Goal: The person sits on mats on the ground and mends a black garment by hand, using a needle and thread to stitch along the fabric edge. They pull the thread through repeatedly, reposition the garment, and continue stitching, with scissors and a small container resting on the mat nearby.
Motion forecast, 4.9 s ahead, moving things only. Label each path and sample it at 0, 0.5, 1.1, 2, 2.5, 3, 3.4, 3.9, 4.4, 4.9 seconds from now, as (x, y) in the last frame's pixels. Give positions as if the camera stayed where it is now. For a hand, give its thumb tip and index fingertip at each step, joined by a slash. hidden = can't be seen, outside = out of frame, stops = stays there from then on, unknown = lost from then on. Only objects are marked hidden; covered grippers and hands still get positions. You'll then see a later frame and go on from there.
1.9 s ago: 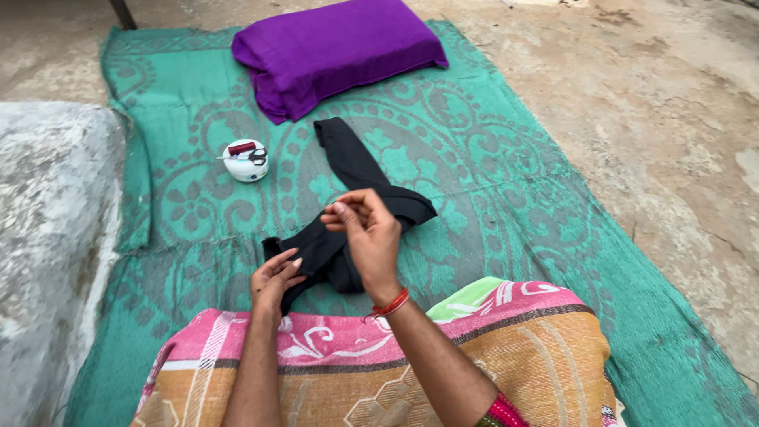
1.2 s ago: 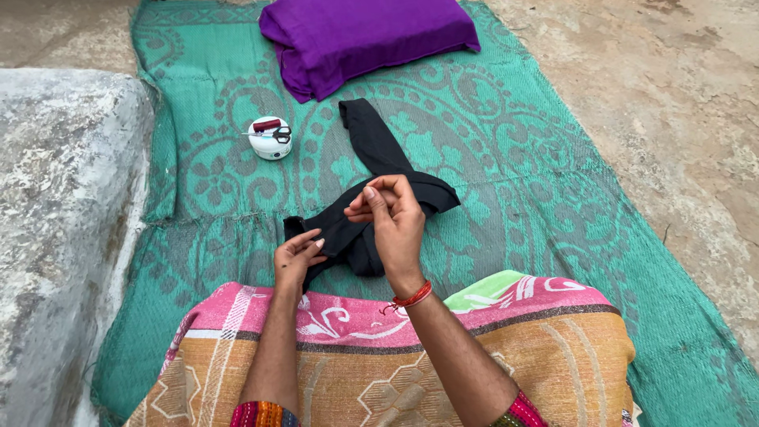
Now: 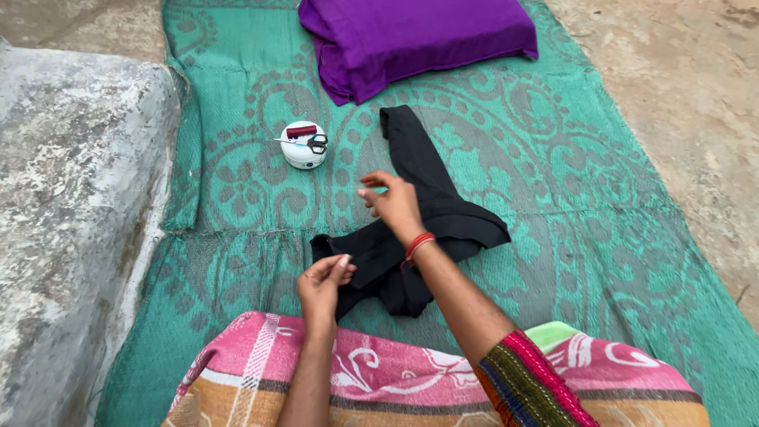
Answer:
small black-handled scissors: (306, 144) (306, 135) (339, 192) (347, 282) (346, 291) (342, 276) (341, 275) (344, 276) (327, 208) (309, 203)
sewing needle with thread: (349, 259) (331, 250) (325, 251) (320, 252) (319, 250) (321, 253) (324, 253) stops
left hand: (345, 258)/(347, 254) (327, 252)/(331, 251) (320, 254)/(325, 252) (315, 254)/(321, 252) (314, 254)/(319, 252) (317, 258)/(323, 256) (319, 258)/(324, 256) stops
right hand: (363, 188)/(364, 181) (324, 142)/(319, 139) (352, 204)/(355, 200) (358, 297)/(356, 298) (364, 294)/(357, 309) (362, 281)/(353, 295) (357, 280)/(350, 297) (358, 289)/(352, 295) (339, 219)/(341, 212) (328, 204)/(329, 197)

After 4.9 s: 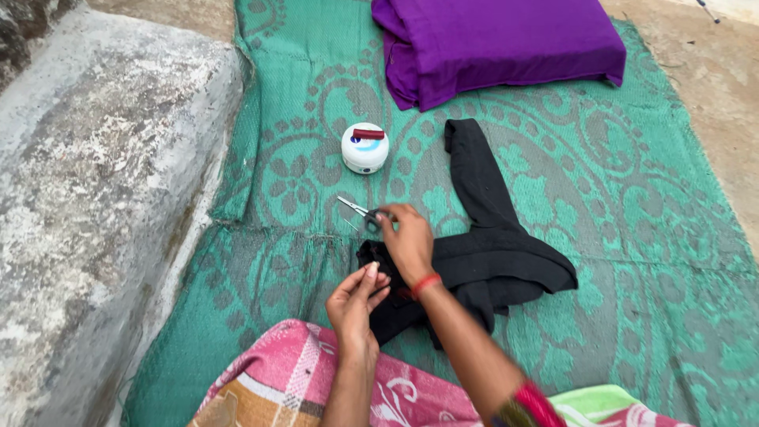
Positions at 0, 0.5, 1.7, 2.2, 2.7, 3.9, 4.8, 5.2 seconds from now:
sewing needle with thread: (376, 264) (384, 278) (394, 306) (390, 299) (393, 303) (392, 299) stops
left hand: (372, 269)/(374, 266) (377, 279)/(381, 272) (402, 330)/(405, 326) (400, 329)/(404, 327) (404, 325)/(403, 322) (408, 326)/(408, 323) (399, 315)/(401, 315) (396, 311)/(398, 313)
right hand: (384, 218)/(385, 210) (393, 290)/(394, 281) (416, 342)/(408, 341) (415, 328)/(409, 326) (424, 341)/(425, 334) (422, 341)/(431, 340) (416, 347)/(426, 348) (426, 346)/(430, 341)

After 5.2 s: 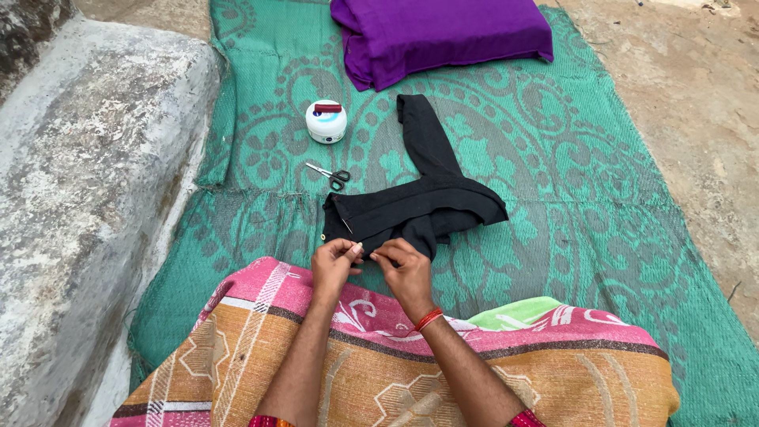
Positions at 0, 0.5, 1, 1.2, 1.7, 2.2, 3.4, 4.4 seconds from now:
black garment: (419, 202) (419, 202) (419, 202) (419, 202) (419, 202) (421, 206) (407, 233) (419, 219)
sewing needle with thread: (347, 225) (347, 224) (345, 210) (370, 219) (421, 218) hidden hidden hidden
left hand: (357, 245)/(359, 248) (346, 238)/(349, 242) (338, 206)/(342, 205) (366, 213)/(368, 211) (398, 213)/(394, 213) (449, 221)/(427, 192) (402, 273)/(407, 222) (415, 168)/(401, 159)
right hand: (372, 254)/(376, 251) (373, 261)/(375, 261) (390, 276)/(391, 274) (394, 240)/(394, 233) (430, 220)/(430, 218) (477, 165)/(480, 163) (448, 224)/(450, 225) (507, 165)/(508, 161)

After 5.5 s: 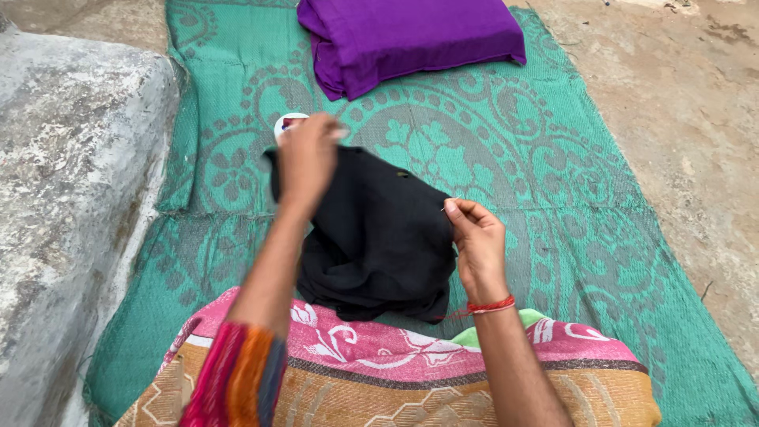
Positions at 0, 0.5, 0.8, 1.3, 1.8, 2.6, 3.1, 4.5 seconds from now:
black garment: (371, 237) (360, 253) (360, 255) (355, 258) (357, 258) (354, 248) (357, 246) (360, 242)
sewing needle with thread: (442, 210) (435, 234) (431, 231) (450, 223) (435, 225) (403, 234) (402, 238) (400, 240)
left hand: (338, 132)/(327, 127) (395, 252)/(441, 266) (397, 237)/(454, 237) (406, 227)/(404, 230) (403, 231)/(401, 231) (395, 230)/(392, 226) (396, 232)/(394, 230) (395, 230)/(399, 234)
right hand: (449, 209)/(449, 203) (447, 230)/(446, 228) (443, 228)/(440, 226) (459, 215)/(455, 216) (441, 220)/(439, 214) (407, 236)/(407, 235) (405, 240)/(405, 237) (402, 243)/(405, 242)

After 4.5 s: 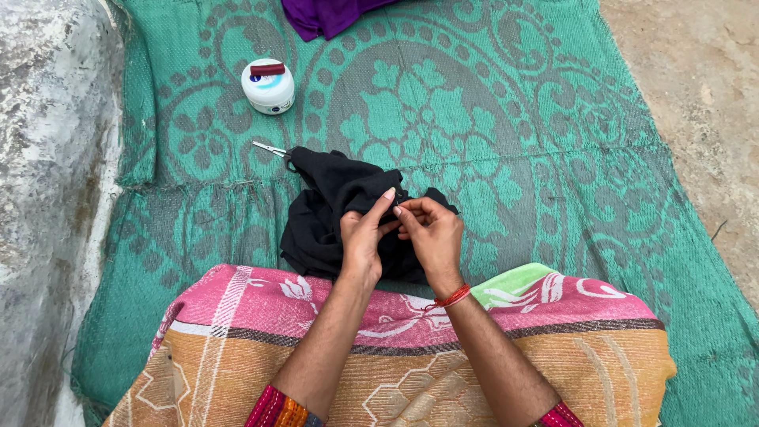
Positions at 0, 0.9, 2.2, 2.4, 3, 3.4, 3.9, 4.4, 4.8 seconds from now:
left hand: (389, 195)/(393, 199) (385, 193)/(380, 208) (386, 195)/(385, 211) (387, 196)/(388, 211) (395, 200)/(396, 202) (399, 203)/(398, 201) (399, 202)/(399, 200) (393, 197)/(392, 207) (393, 192)/(390, 206)

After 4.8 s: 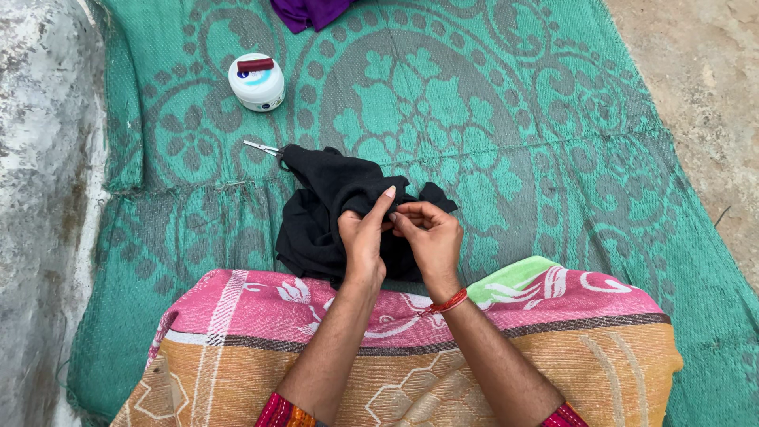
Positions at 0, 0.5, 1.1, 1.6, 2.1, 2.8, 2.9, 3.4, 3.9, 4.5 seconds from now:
sewing needle with thread: (391, 215) (394, 214) (394, 212) (392, 195) (390, 190) (394, 203) (394, 205) (402, 196) (417, 184) (404, 194)
left hand: (389, 191)/(387, 204) (391, 197)/(392, 201) (389, 194)/(391, 204) (388, 198)/(393, 202) (384, 195)/(388, 199) (388, 196)/(389, 198) (387, 195)/(389, 198) (393, 199)/(396, 200) (404, 210)/(401, 205) (400, 206)/(399, 201)
right hand: (395, 215)/(399, 208) (399, 214)/(406, 206) (401, 215)/(414, 204) (403, 211)/(416, 202) (401, 211)/(408, 199) (397, 208)/(402, 196) (397, 209)/(403, 194) (406, 199)/(407, 198) (420, 186)/(420, 186) (410, 194)/(409, 183)

